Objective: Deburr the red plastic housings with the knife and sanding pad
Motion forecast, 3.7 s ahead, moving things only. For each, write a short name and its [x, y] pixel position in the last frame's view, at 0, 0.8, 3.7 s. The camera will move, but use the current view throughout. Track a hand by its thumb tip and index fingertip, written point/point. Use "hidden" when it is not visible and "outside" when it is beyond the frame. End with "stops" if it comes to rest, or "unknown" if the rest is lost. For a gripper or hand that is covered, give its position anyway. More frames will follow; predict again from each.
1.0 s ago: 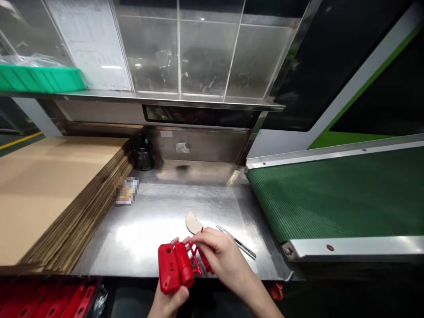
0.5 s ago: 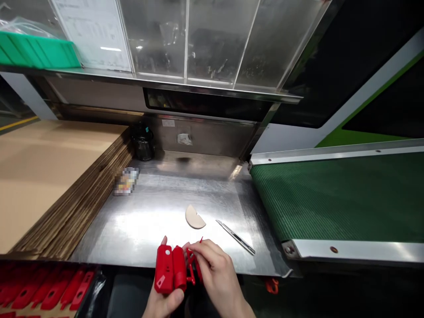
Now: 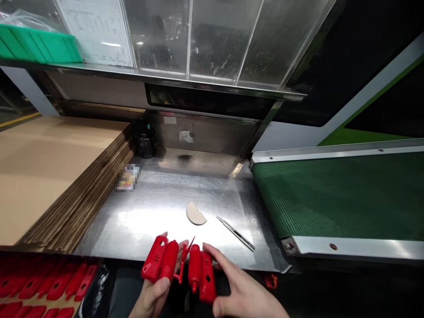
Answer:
red plastic housing: [160, 261] [128, 258] [202, 295]
red plastic housing: [201, 273] [207, 295] [202, 224]
red plastic sprue: [183, 261] [139, 264] hidden
left hand: [159, 272]/[164, 235] [106, 277]/[144, 241] [169, 317]/[185, 273]
right hand: [207, 311]/[206, 242] [222, 303]/[202, 264] [214, 272]/[201, 285]

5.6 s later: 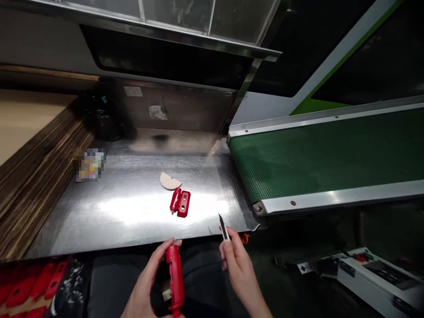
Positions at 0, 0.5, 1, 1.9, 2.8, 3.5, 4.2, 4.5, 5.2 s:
red plastic housing: [176, 278] outside outside outside outside outside outside outside [165, 311]
slim metal knife: [225, 234] [183, 292] [165, 306] [169, 309] [169, 309] [176, 308] [177, 301] [180, 296] [201, 267]
left hand: [182, 313]/[168, 242] outside/[164, 280] outside/[159, 283] outside/[156, 287] outside/[159, 288] outside/[164, 286] outside/[168, 280] outside/[170, 277] outside/[161, 263]
right hand: [225, 239]/[219, 231] [186, 287]/[191, 312] [170, 300]/outside [172, 312]/outside [171, 317]/outside [178, 311]/outside [177, 304]/[179, 315] [180, 299]/[184, 316] [188, 251]/[187, 246]

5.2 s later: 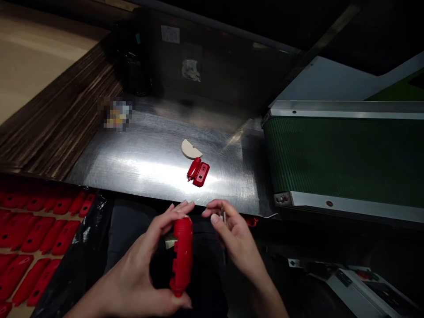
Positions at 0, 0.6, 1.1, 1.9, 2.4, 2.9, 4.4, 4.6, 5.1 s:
red plastic housing: [182, 255] [169, 221] [160, 214] [130, 208] [133, 200] [129, 199] [119, 204] [123, 208] [179, 213]
slim metal knife: [225, 231] [208, 234] [231, 180] [233, 187] stops
beige half-round sanding pad: [191, 149] [191, 149] [191, 149] [184, 153] [164, 206] [164, 199] [168, 154] stops
left hand: [189, 304]/[183, 217] [166, 251]/[161, 198] [150, 221]/[157, 194] [129, 217]/[124, 189] [153, 215]/[127, 187] [148, 214]/[122, 186] [109, 214]/[121, 189] [112, 226]/[125, 189] [180, 220]/[182, 211]
right hand: [210, 214]/[205, 210] [200, 210]/[190, 212] [230, 184]/[230, 173] [175, 154]/[178, 158] [161, 212]/[161, 208] [158, 211]/[156, 204] [170, 157]/[174, 156] [162, 174]/[162, 183] [181, 218]/[179, 210]

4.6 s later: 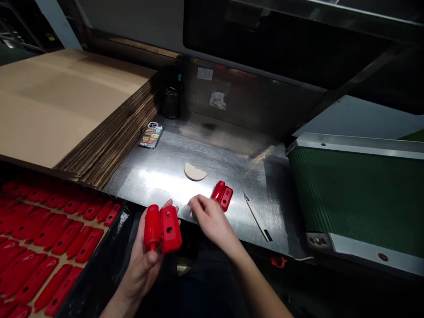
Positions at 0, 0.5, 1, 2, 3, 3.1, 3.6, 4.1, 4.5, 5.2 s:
red plastic housing: [162, 229] [204, 238] [162, 193] [165, 183] stops
red plastic housing: [222, 195] [222, 195] [222, 195] [204, 250] [207, 295] [205, 295] [207, 294] [207, 298] [208, 305] [210, 302]
slim metal knife: [258, 217] [258, 217] [258, 217] [254, 210] [220, 268] [217, 266] [216, 266] [219, 271] [220, 277] [225, 277]
left hand: [155, 247]/[159, 207] [207, 247]/[207, 237] [170, 198]/[164, 191] [217, 282]/[205, 223] outside/[216, 252] outside/[216, 252] outside/[218, 253] outside/[221, 255] outside/[224, 262] outside/[228, 262]
right hand: [191, 195]/[188, 203] [207, 245]/[203, 234] [251, 253]/[248, 264] [246, 223]/[246, 217] [227, 267]/[231, 284] [224, 267]/[230, 285] [224, 268]/[221, 280] [228, 273]/[222, 285] [228, 281]/[222, 288] [231, 280]/[232, 296]

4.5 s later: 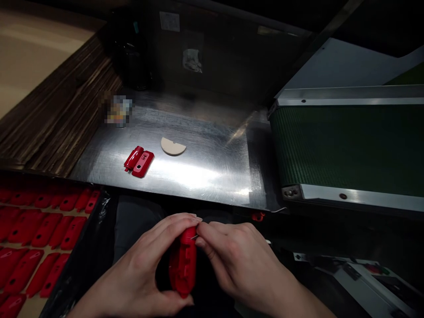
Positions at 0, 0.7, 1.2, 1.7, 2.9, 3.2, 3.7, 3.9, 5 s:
red plastic housing: [184, 261] [186, 260] [186, 247] [192, 242] [141, 198] [131, 197] [131, 195] [132, 198] [129, 198]
slim metal knife: [196, 237] [199, 237] [202, 229] [203, 228] [226, 180] stops
beige half-round sanding pad: [173, 147] [173, 147] [173, 147] [173, 147] [168, 146] [170, 154] [158, 198] stops
left hand: [184, 290]/[192, 223] [186, 289]/[196, 222] [187, 263]/[197, 215] [187, 253]/[199, 213] [123, 202]/[138, 184] [114, 200]/[126, 184] [149, 203]/[119, 181] [149, 207]/[118, 183] [145, 210]/[114, 185]
right hand: [198, 239]/[195, 246] [201, 238]/[204, 250] [200, 231]/[200, 230] [202, 226]/[196, 229] [173, 149]/[175, 143] [170, 160]/[173, 157] [158, 199]/[159, 196] [159, 200]/[159, 197] [160, 198]/[161, 194]

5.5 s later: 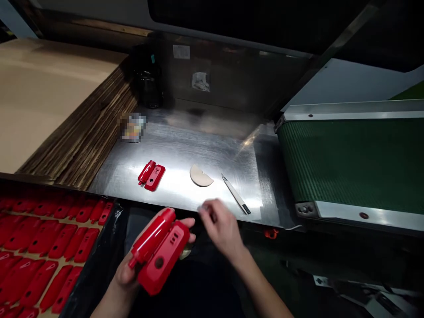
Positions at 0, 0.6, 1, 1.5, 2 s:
red plastic housing: [159, 250] [194, 241] [178, 230] stops
orange air blow gun: [271, 233] [271, 235] [249, 260] [213, 278] [222, 267]
left hand: [126, 263]/[167, 210] [193, 246]/[199, 226] [180, 230]/[180, 219] [178, 227]/[177, 224] [181, 229]/[181, 228]
right hand: [201, 209]/[203, 208] [263, 218]/[261, 221] [244, 267]/[241, 256] [220, 289]/[216, 283] [226, 279]/[224, 275]

